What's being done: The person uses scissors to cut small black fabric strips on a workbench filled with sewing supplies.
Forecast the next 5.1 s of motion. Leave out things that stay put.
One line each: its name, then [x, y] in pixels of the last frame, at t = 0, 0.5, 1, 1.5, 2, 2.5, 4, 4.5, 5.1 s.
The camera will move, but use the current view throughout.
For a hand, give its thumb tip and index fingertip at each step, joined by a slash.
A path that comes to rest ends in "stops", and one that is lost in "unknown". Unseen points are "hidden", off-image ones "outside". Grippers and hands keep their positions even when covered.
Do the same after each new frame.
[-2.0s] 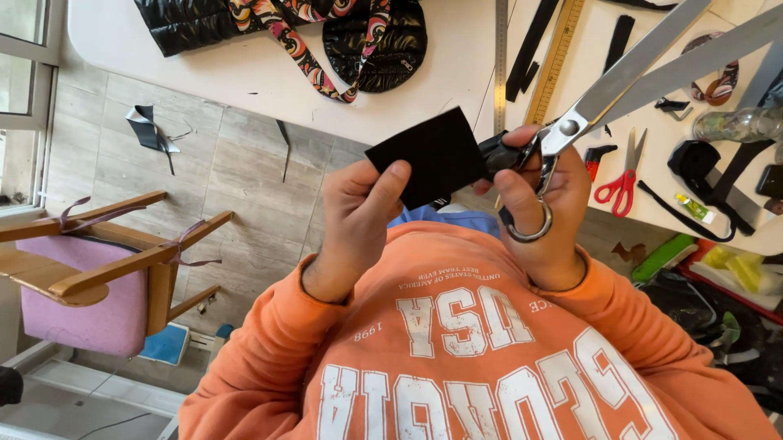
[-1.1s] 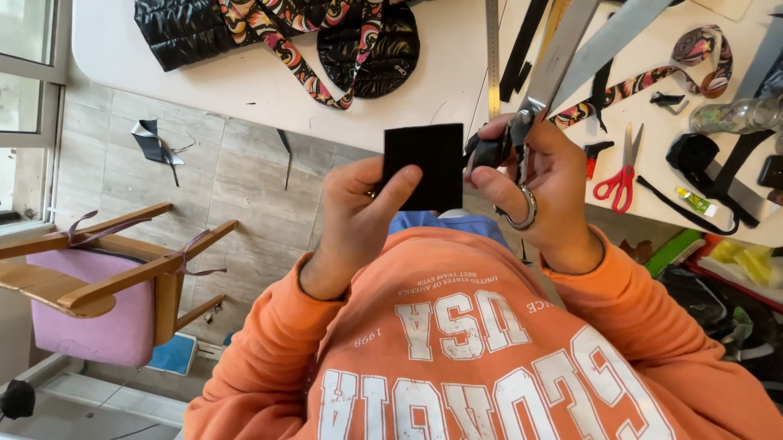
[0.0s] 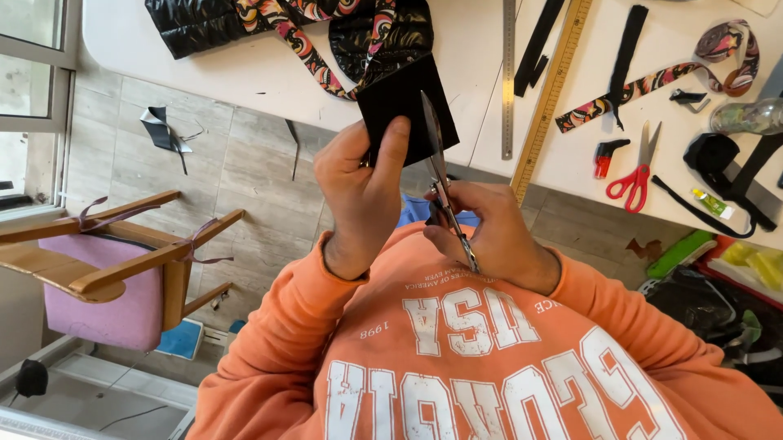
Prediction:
black fabric piece: [409, 112] [407, 114] [404, 115] [404, 118] [403, 119] [401, 118] [419, 130] [417, 130] [418, 137]
left hand: [395, 120]/[385, 166] [397, 123]/[385, 168] [390, 130]/[381, 168] [393, 129]/[386, 171] [394, 128]/[379, 177] [395, 128]/[381, 174] [410, 127]/[395, 169] [412, 128]/[395, 170] [412, 113]/[402, 139]
right hand: [423, 227]/[430, 208] [423, 224]/[430, 209] [423, 223]/[431, 208] [422, 223]/[430, 212] [427, 219]/[430, 211] [431, 220]/[436, 210] [422, 215]/[431, 196] [429, 214]/[436, 203] [437, 216]/[437, 211]

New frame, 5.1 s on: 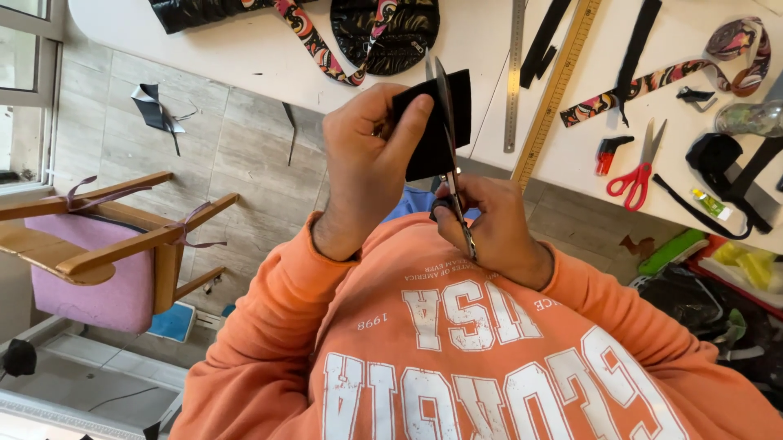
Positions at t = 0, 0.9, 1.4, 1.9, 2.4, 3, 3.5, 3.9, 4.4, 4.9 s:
large metal tailor scissors: [450, 171] [461, 143] [505, 77] [589, 161] [574, 235] [598, 151] [590, 128] stops
black fabric piece: [431, 125] [445, 121] [482, 60] [413, 99] [446, 68] stops
small black fabric strip: hidden hidden hidden [459, 28] [464, 35] [439, 63] [451, 145] [501, 149] [481, 171] [456, 167]
left hand: [422, 99]/[411, 126] [443, 96]/[442, 103] [490, 34]/[483, 41] [408, 84]/[403, 88] [454, 32]/[464, 17] [435, 56]/[427, 55] [444, 140]/[439, 137] [485, 139]/[473, 126] [479, 171]/[474, 147] [444, 162]/[442, 155]
right hand: [441, 208]/[441, 202] [440, 182]/[452, 176] [477, 118]/[476, 117] [558, 182]/[558, 181] [548, 245]/[559, 247] [582, 177]/[595, 170] [571, 160]/[580, 154] [489, 170]/[504, 111] [460, 170]/[465, 159] [456, 176]/[456, 177]

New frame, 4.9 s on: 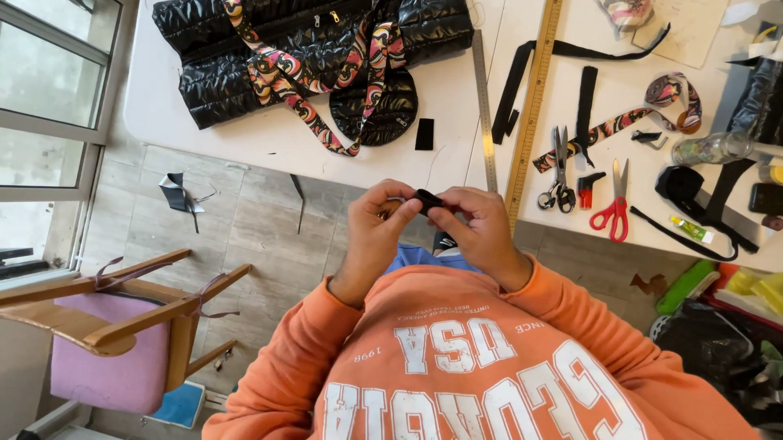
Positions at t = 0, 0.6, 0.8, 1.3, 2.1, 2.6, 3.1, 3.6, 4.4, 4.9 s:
small black fabric strip: [428, 202] [420, 216] [422, 216] [434, 210] [439, 222] [439, 222] [441, 220] [484, 212] [430, 147] [429, 140]
left hand: [419, 199]/[417, 194] [414, 209]/[414, 207] [416, 210]/[418, 211] [431, 210]/[428, 209] [438, 217]/[436, 217] [442, 221]/[441, 213] [443, 227]/[437, 208] [485, 221]/[475, 215] [417, 175]/[417, 177] [384, 184]/[381, 185]
right hand: [428, 209]/[430, 211] [428, 213]/[426, 226] [429, 219]/[427, 224] [438, 214]/[437, 220] [443, 230]/[449, 228] [443, 225]/[445, 231] [446, 225]/[455, 217] [494, 203]/[499, 205] [434, 137]/[432, 133] [430, 131]/[430, 122]

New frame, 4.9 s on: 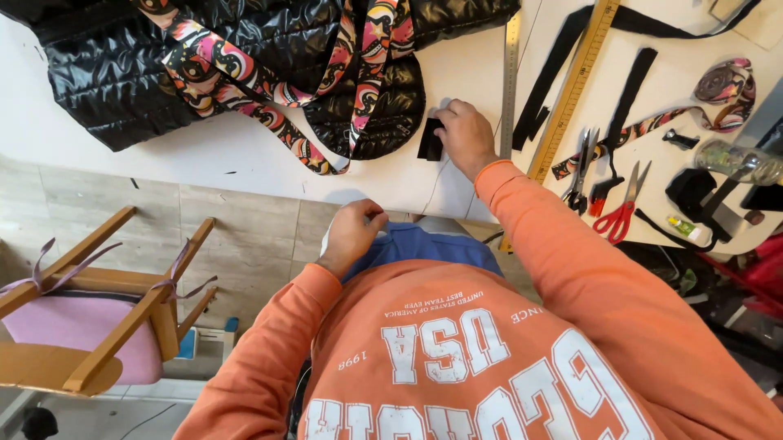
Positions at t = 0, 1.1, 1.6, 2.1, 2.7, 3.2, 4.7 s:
black fabric piece: [429, 138] [538, 207] [602, 275] [601, 275] [603, 300] [584, 270] [527, 265]
small black fabric strip: [437, 145] [557, 198] [626, 270] [626, 272] [617, 301] [606, 269] [547, 267]
left hand: [387, 216]/[382, 213] [523, 225]/[527, 223] [612, 302]/[596, 307] [603, 292]/[583, 305] [604, 305]/[588, 309] [586, 284]/[575, 294] [523, 276]/[516, 292]
right hand: [438, 131]/[438, 118] [561, 234]/[575, 221] [600, 287]/[613, 272] [602, 295]/[613, 276] [623, 278]/[621, 267] [570, 285]/[570, 276] [562, 212]/[574, 200]

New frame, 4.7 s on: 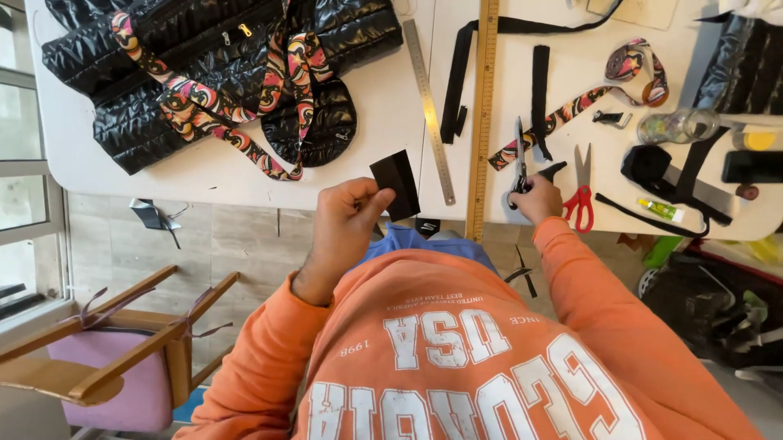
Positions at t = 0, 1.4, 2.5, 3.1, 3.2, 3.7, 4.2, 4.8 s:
large metal tailor scissors: [521, 165] [413, 209] [413, 221] [413, 219] [413, 220] [413, 216] [415, 212] [414, 204]
black fabric piece: [394, 185] [386, 157] [379, 172] [385, 176] [386, 177] [390, 186] [390, 183] [395, 191]
small black fabric strip: [407, 181] [397, 151] [386, 172] [389, 177] [389, 178] [390, 186] [390, 183] [395, 191]
left hand: [388, 192]/[384, 207] [386, 168]/[377, 186] [377, 179]/[369, 201] [384, 183]/[374, 205] [385, 184]/[375, 207] [389, 188]/[372, 214] [389, 188]/[376, 209] [393, 183]/[380, 204]
right hand: [511, 199]/[524, 187] [412, 261]/[418, 227] [417, 251]/[420, 241] [413, 248]/[416, 237] [414, 248]/[415, 240] [408, 240]/[414, 230] [411, 238]/[416, 230] [412, 228]/[418, 222]

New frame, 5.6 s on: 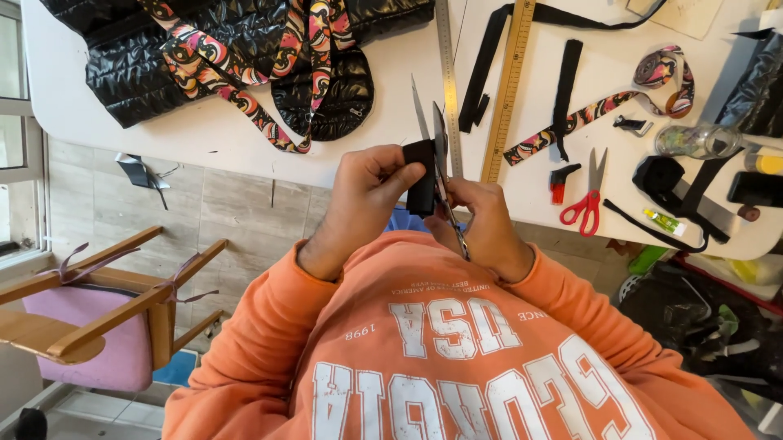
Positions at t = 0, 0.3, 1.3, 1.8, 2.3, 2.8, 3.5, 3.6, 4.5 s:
large metal tailor scissors: [442, 183] [442, 179] [460, 189] [497, 175] [497, 190] [521, 194] [444, 213] stops
black fabric piece: [421, 177] [419, 179] [429, 185] [436, 181] [422, 206] [442, 191] [424, 207] stops
small black fabric strip: [421, 177] [419, 179] [429, 185] [436, 181] [417, 206] [389, 207] [400, 199] stops
left hand: [416, 164]/[408, 184] [417, 168]/[408, 188] [425, 174]/[421, 190] [427, 178]/[436, 185] [414, 182]/[445, 144] [389, 153]/[420, 159] [426, 179]/[418, 210] [423, 178]/[415, 209] [419, 178]/[411, 214]
right hand: [424, 216]/[436, 209] [426, 210]/[437, 205] [441, 227]/[448, 206] [445, 209]/[461, 176] [444, 226]/[465, 187] [460, 219]/[486, 184] [432, 245]/[436, 228] [430, 245]/[434, 231] [432, 244]/[434, 235]

